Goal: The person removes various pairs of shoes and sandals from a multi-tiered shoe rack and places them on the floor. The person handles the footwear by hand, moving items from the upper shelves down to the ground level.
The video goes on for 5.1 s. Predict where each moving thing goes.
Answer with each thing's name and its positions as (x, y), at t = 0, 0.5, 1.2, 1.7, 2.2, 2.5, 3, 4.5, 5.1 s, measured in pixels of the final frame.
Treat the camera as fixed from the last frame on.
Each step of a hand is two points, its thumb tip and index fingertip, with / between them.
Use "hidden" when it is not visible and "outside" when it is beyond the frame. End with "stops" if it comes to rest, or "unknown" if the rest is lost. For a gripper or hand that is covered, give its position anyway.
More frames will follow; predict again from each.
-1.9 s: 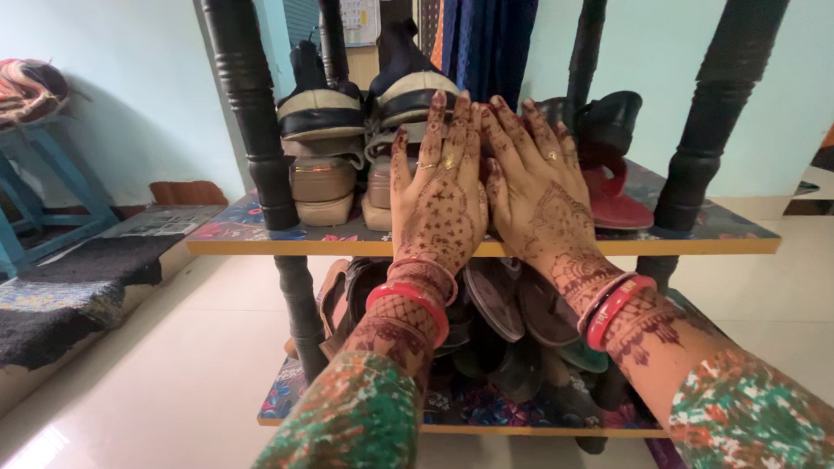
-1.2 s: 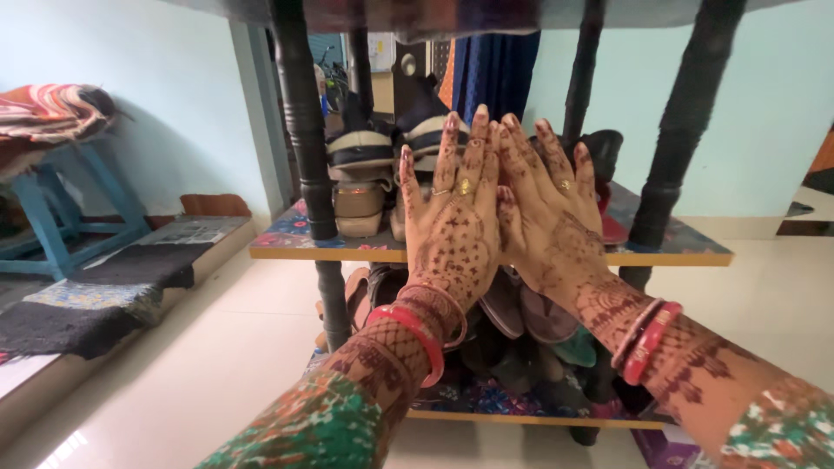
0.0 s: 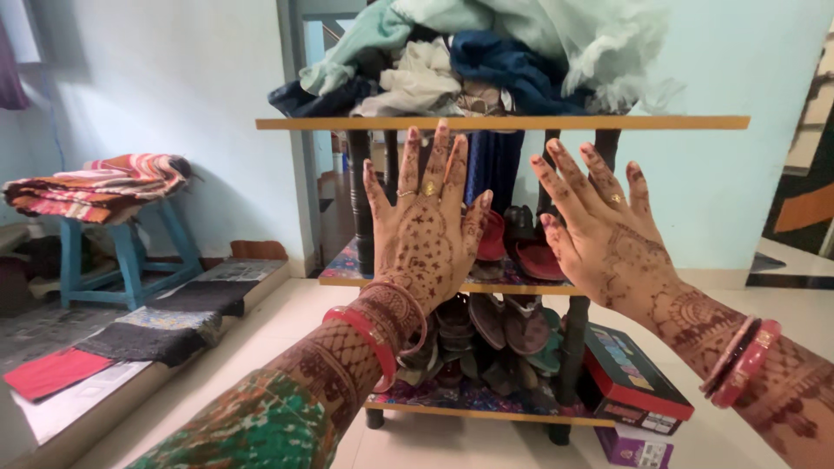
black strap shoe: (549, 219) (549, 219) (549, 219) (549, 219) (549, 219) (549, 219) (549, 219) (548, 215) (551, 199)
left hand: (483, 198)/(457, 134) (510, 215)/(497, 142) (481, 239)/(470, 192) (448, 262)/(448, 263) (496, 258)/(481, 228) (521, 238)/(507, 208) (500, 244)/(483, 233) (518, 256)/(503, 217) (524, 256)/(500, 225)
right hand: (547, 225)/(540, 159) (544, 230)/(531, 158) (521, 252)/(508, 201) (529, 264)/(529, 236) (525, 269)/(539, 254) (518, 275)/(536, 255) (520, 275)/(534, 259) (536, 211)/(547, 178) (545, 240)/(543, 225)

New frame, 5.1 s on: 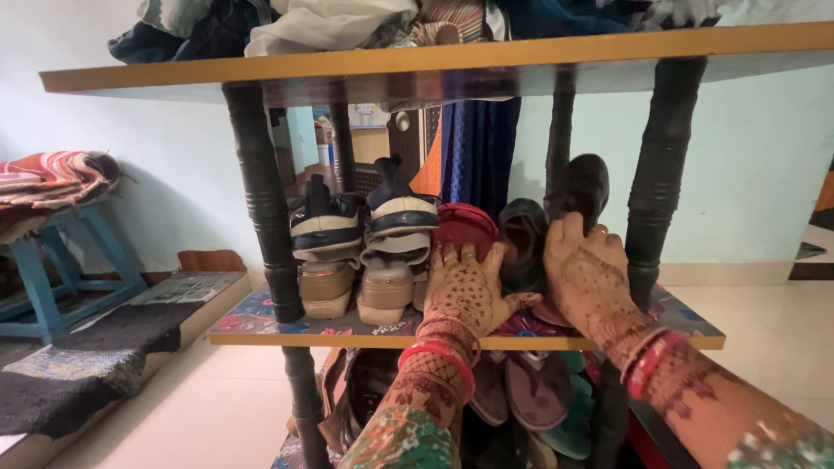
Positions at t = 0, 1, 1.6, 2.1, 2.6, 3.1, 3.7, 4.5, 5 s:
black strap shoe: (523, 242) (550, 260) outside outside outside outside outside stops
black strap shoe: (580, 202) (641, 261) outside outside outside outside outside stops
left hand: (537, 298)/(497, 243) (545, 352)/(573, 315) outside outside outside outside outside/(554, 466) (387, 288)/(375, 238) (333, 262)/(328, 197)
right hand: (571, 268)/(566, 243) (686, 402)/(666, 335) outside outside outside outside outside/(558, 431) (495, 318)/(497, 269) (385, 239)/(384, 169)

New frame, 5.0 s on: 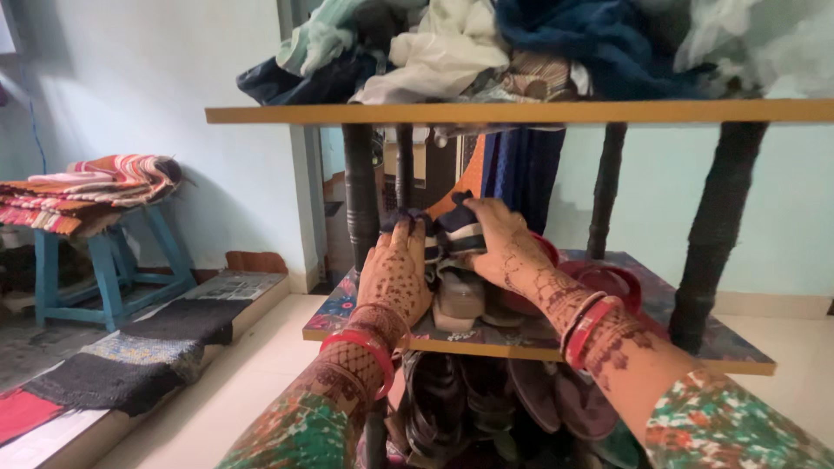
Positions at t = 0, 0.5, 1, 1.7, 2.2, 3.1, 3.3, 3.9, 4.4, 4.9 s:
navy sneaker with white sole: (404, 228) (396, 221) (400, 205) (428, 201) (579, 375) outside outside outside outside outside
navy sneaker with white sole: (461, 229) (449, 226) (450, 216) (500, 250) (744, 382) outside outside outside outside outside
left hand: (419, 277)/(417, 220) (430, 231)/(408, 223) (430, 245)/(418, 235) (426, 264)/(430, 246) (609, 298)/(611, 245) outside outside outside outside outside
right hand: (464, 258)/(467, 198) (458, 260)/(463, 209) (456, 258)/(468, 225) (549, 231)/(540, 220) (747, 272)/(755, 264) outside outside outside outside outside

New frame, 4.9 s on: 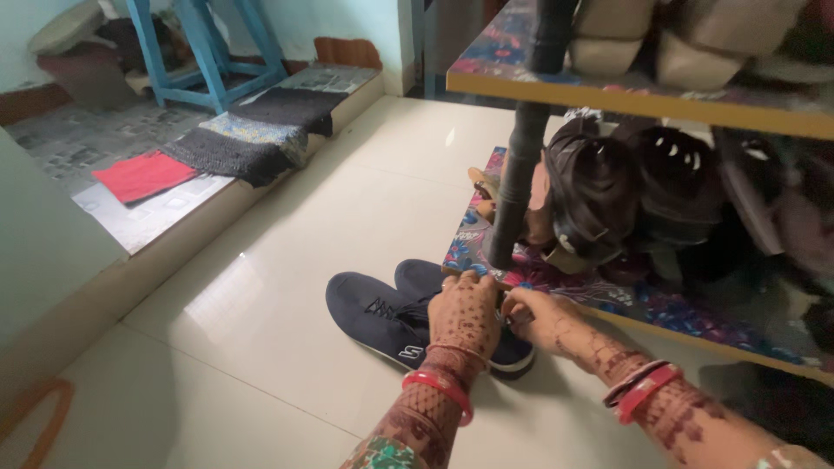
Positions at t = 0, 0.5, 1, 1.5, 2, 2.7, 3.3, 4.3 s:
grey slingback sandal: (612, 16) (612, 16) (612, 16) (612, 16) (612, 16) outside outside hidden
left hand: (492, 305)/(490, 290) (727, 281)/(739, 246) unknown
right hand: (520, 330)/(509, 315) (712, 272)/(699, 239) outside unknown

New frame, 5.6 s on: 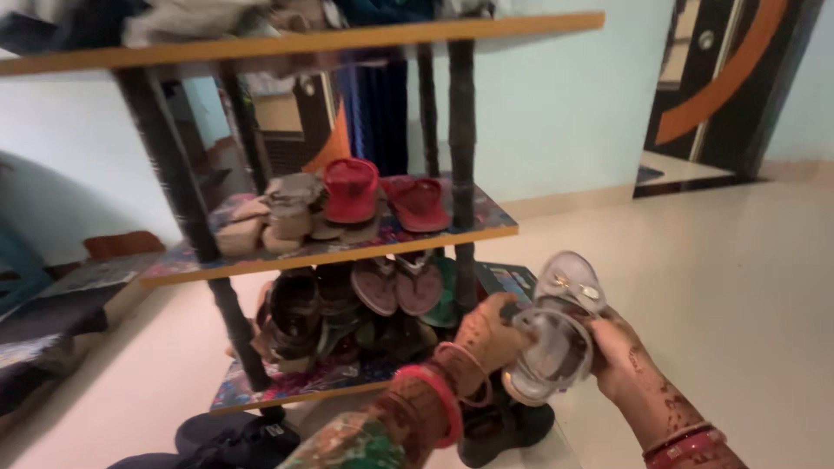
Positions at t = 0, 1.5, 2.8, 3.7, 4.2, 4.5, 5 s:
grey slingback sandal: (554, 328) (587, 403) (587, 403) (587, 403) (587, 403) (587, 403) (610, 421)
grey slingback sandal: (292, 206) (292, 206) (261, 197) (271, 140) (544, 184) (620, 254) (651, 385)
left hand: (534, 337)/(514, 300) (484, 304)/(487, 270) (281, 210)/(234, 205) (271, 183)/(221, 138) (509, 276)/(485, 169) (588, 325)/(569, 243) (606, 443)/(601, 378)
right hand: (575, 321)/(570, 308) (473, 304)/(483, 284) (328, 231)/(330, 193) (345, 135)/(313, 157) (537, 172)/(527, 165) (623, 247)/(627, 244) (671, 383)/(674, 378)

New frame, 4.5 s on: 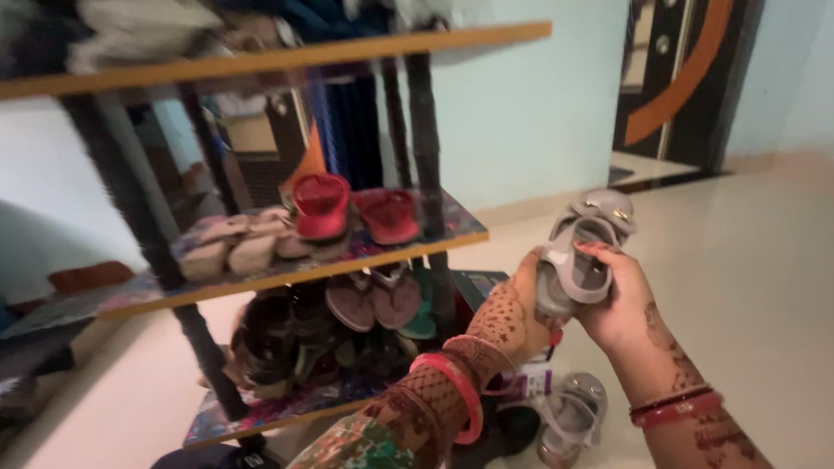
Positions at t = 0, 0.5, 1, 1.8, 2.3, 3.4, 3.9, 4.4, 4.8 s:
grey slingback sandal: (572, 417) (593, 426) (580, 434) (575, 419) (574, 410) hidden hidden hidden hidden
grey slingback sandal: (582, 254) (631, 384) (641, 441) (624, 443) (620, 439) hidden hidden hidden hidden
left hand: (558, 328)/(534, 247) (591, 449)/(582, 382) outside/(559, 452) (561, 467)/(563, 461) (543, 430)/(557, 405) (261, 287)/(247, 256) (302, 241)/(281, 213) (350, 228)/(309, 210) (322, 234)/(294, 220)
right hand: (588, 247)/(591, 245) (651, 381)/(654, 377) (650, 441)/(648, 435) (621, 421)/(629, 429) (593, 390)/(610, 364) (341, 264)/(336, 228) (345, 263)/(356, 232) (343, 268)/(350, 233) (348, 261)/(357, 238)

